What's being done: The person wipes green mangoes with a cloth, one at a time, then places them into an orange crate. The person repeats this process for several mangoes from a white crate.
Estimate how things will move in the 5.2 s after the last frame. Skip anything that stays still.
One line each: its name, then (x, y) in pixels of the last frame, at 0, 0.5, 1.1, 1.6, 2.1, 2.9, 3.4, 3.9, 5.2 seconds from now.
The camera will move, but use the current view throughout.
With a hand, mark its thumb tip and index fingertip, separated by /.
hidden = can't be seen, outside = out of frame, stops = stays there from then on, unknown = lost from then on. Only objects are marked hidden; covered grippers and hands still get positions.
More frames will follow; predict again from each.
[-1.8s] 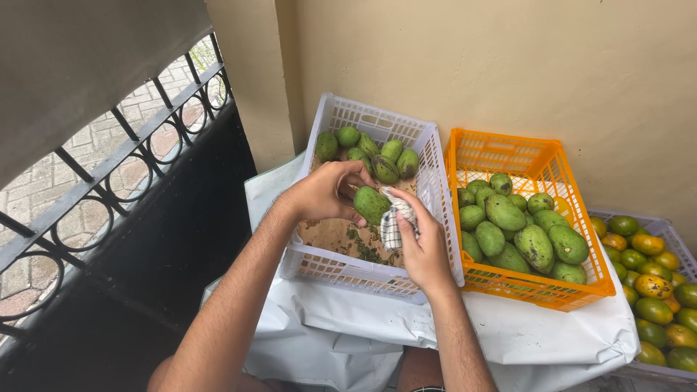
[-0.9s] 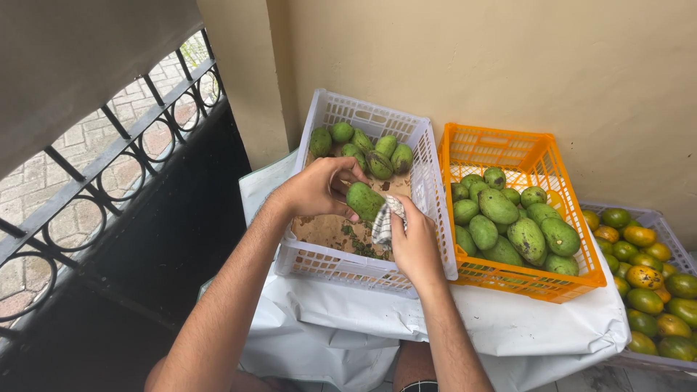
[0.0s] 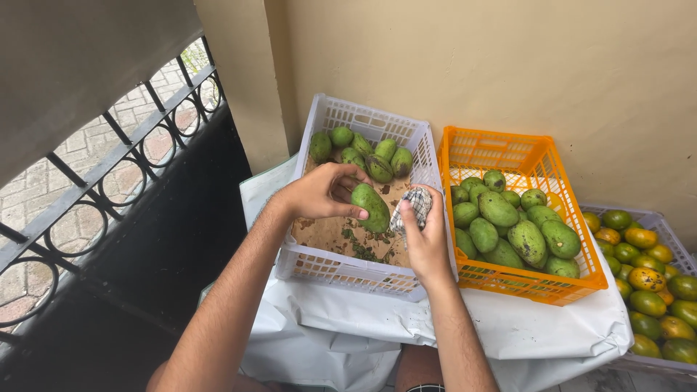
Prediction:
white checkered cloth: (413, 208) (421, 220) (420, 212) (407, 216) (400, 207) (374, 221) (405, 184) (384, 203) (406, 209)
left hand: (369, 217)/(373, 185) (369, 223)/(374, 186) (368, 224)/(373, 186) (368, 225)/(375, 187) (374, 211)/(359, 182) (344, 176)/(372, 173) (351, 188)/(380, 183) (354, 198)/(379, 192) (361, 204)/(386, 197)
right hand: (414, 201)/(417, 182) (421, 212)/(410, 199) (419, 211)/(419, 193) (410, 222)/(410, 199) (397, 221)/(392, 194) (365, 229)/(350, 223) (407, 192)/(396, 170) (385, 213)/(370, 195) (408, 215)/(398, 189)

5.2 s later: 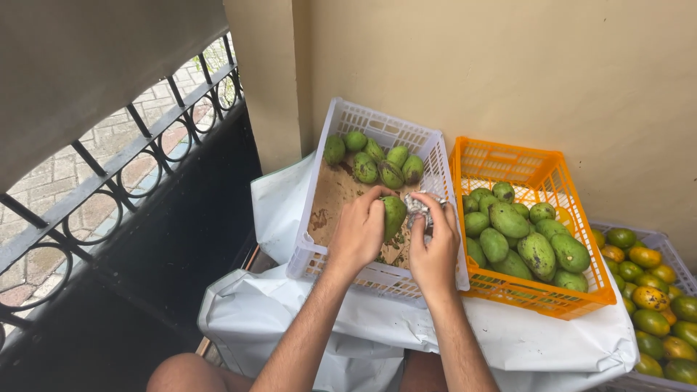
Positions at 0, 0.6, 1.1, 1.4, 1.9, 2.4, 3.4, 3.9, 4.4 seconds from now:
green mango: (391, 216) (391, 214) (392, 201) (389, 205) (394, 200) (394, 198) (409, 205) (397, 204) (400, 211)
white checkered cloth: (420, 211) (418, 213) (418, 214) (396, 242) (424, 201) (434, 189) (443, 201) (431, 214) (437, 210)
left hand: (379, 203)/(402, 197) (381, 200)/(401, 193) (407, 199)/(389, 179) (383, 183)/(399, 179) (399, 192)/(411, 167) (390, 199)/(407, 170) (413, 218)/(406, 177) (412, 220)/(383, 188) (392, 183)/(401, 215)
right hand: (422, 217)/(414, 191) (422, 214)/(413, 191) (389, 232)/(416, 191) (385, 253)/(372, 241) (418, 201)/(415, 181) (428, 194)/(425, 174) (434, 211)/(439, 183) (425, 219)/(423, 197) (413, 226)/(426, 186)

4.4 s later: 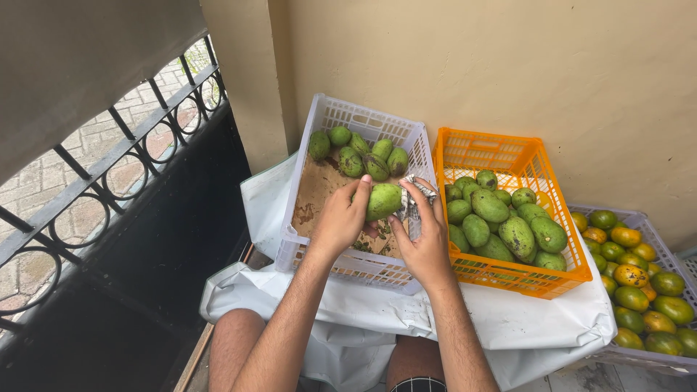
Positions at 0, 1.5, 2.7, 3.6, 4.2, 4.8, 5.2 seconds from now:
green mango: (380, 201) (372, 203) (350, 183) (412, 194) (399, 201) (406, 199) (389, 211)
white checkered cloth: (415, 198) (393, 207) (366, 214) (364, 207) (358, 171) (381, 190) (352, 182)
left hand: (370, 174)/(381, 205) (381, 214)/(385, 189) (338, 184)/(338, 167) (351, 210)/(362, 187) (404, 198)/(404, 169) (398, 227)/(422, 211) (380, 206)/(399, 189)
right hand: (393, 215)/(403, 176) (395, 224)/(380, 201) (364, 209)/(379, 186) (399, 201)/(415, 180) (386, 209)/(398, 179) (391, 213)/(406, 180) (365, 221)/(378, 181)

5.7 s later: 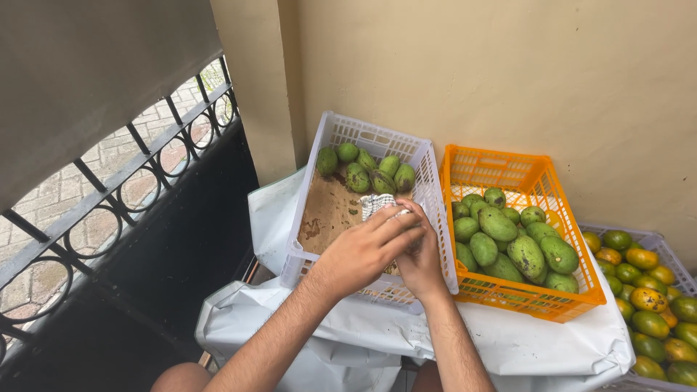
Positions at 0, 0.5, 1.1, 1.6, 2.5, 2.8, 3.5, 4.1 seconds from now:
green mango: (400, 226) (403, 226) (401, 214) (406, 221) (413, 232) (408, 232) (420, 202) (424, 217)
white checkered cloth: (378, 207) (365, 201) (376, 200) (355, 200) (394, 202) (397, 196) (401, 215) (400, 219)
left hand: (396, 241)/(421, 228) (379, 237)/(411, 222) (390, 237)/(416, 226) (379, 236)/(407, 218) (394, 228)/(426, 212) (397, 224)/(424, 202) (410, 233)/(432, 198) (394, 204)/(408, 190)
right hand: (386, 233)/(396, 201) (377, 235)/(391, 199) (383, 231)/(398, 197) (374, 239)/(388, 201) (394, 238)/(398, 206) (412, 222)/(409, 199) (435, 215)/(419, 194) (438, 222)/(423, 196)

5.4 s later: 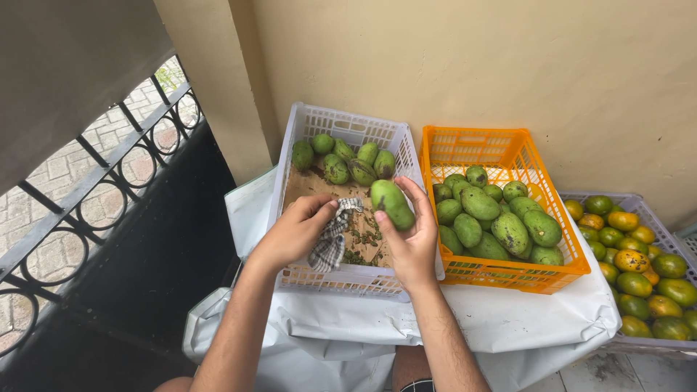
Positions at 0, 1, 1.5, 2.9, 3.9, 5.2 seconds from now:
green mango: (392, 205) (491, 227) (494, 233) stops
white checkered cloth: (332, 234) (348, 222) (312, 200) (319, 205) (320, 209) (370, 206)
green mango with dark streaks: (362, 172) (362, 172) (358, 169) (378, 223) (381, 220) (393, 225)
left hand: (330, 205)/(343, 214) (337, 223)/(335, 229) (328, 209)/(323, 207) (336, 214)/(326, 216) (332, 220)/(329, 214) (377, 207)/(375, 193)
right hand: (377, 212)/(404, 180) (469, 227)/(493, 204) (360, 180)/(353, 156) (363, 236)/(370, 199) (383, 217)/(380, 190) (403, 219)/(391, 198)

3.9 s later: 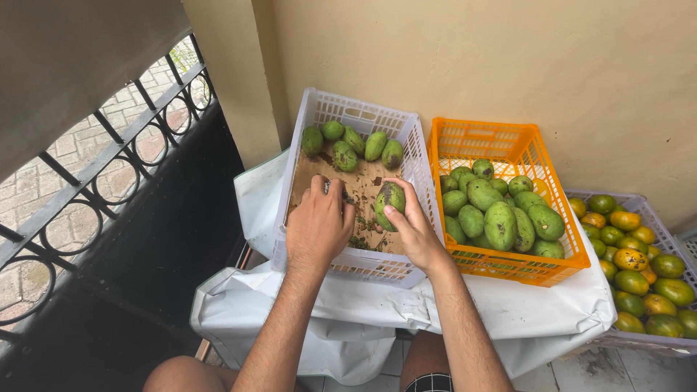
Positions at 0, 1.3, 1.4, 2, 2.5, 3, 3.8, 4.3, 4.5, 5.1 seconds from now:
white checkered cloth: (330, 193) (380, 192) (377, 192) (381, 197) (383, 200) stops
green mango with dark streaks: (389, 206) (400, 212) stops
left hand: (342, 204)/(338, 199) (387, 192)/(385, 179) (381, 195)/(380, 181) (389, 199)/(396, 190) (390, 204)/(393, 194) stops
right hand: (392, 203)/(390, 178) (411, 207)/(400, 185) stops

